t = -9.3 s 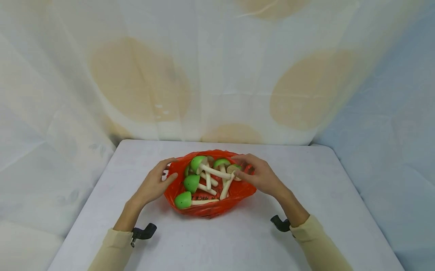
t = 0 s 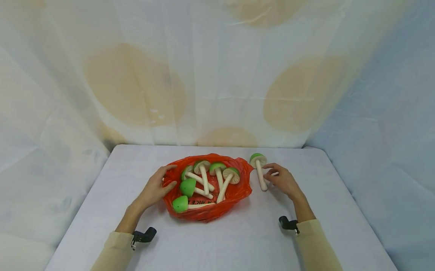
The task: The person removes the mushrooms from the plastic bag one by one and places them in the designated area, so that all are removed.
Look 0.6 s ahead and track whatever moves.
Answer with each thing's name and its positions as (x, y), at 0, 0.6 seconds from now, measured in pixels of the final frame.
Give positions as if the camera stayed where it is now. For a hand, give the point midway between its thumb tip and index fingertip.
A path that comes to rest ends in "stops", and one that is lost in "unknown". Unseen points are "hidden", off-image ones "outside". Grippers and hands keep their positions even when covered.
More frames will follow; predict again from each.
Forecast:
right hand: (265, 171) (256, 159)

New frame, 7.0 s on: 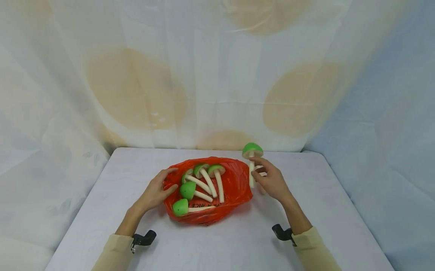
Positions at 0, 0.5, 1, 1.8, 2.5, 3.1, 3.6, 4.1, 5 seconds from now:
green-capped mushroom: (252, 163) (265, 166) (275, 168) (275, 172) stops
right hand: (251, 165) (265, 167) (275, 168) (276, 172) (275, 173) (275, 173) (279, 170) (274, 160) (249, 152)

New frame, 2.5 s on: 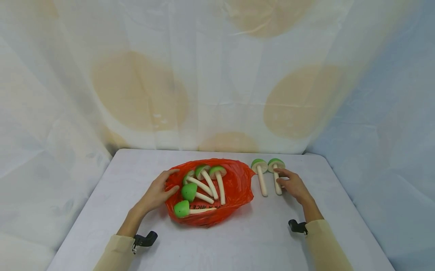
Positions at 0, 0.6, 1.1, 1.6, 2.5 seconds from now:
right hand: (276, 174) (276, 174) (280, 171) (275, 162) (250, 154)

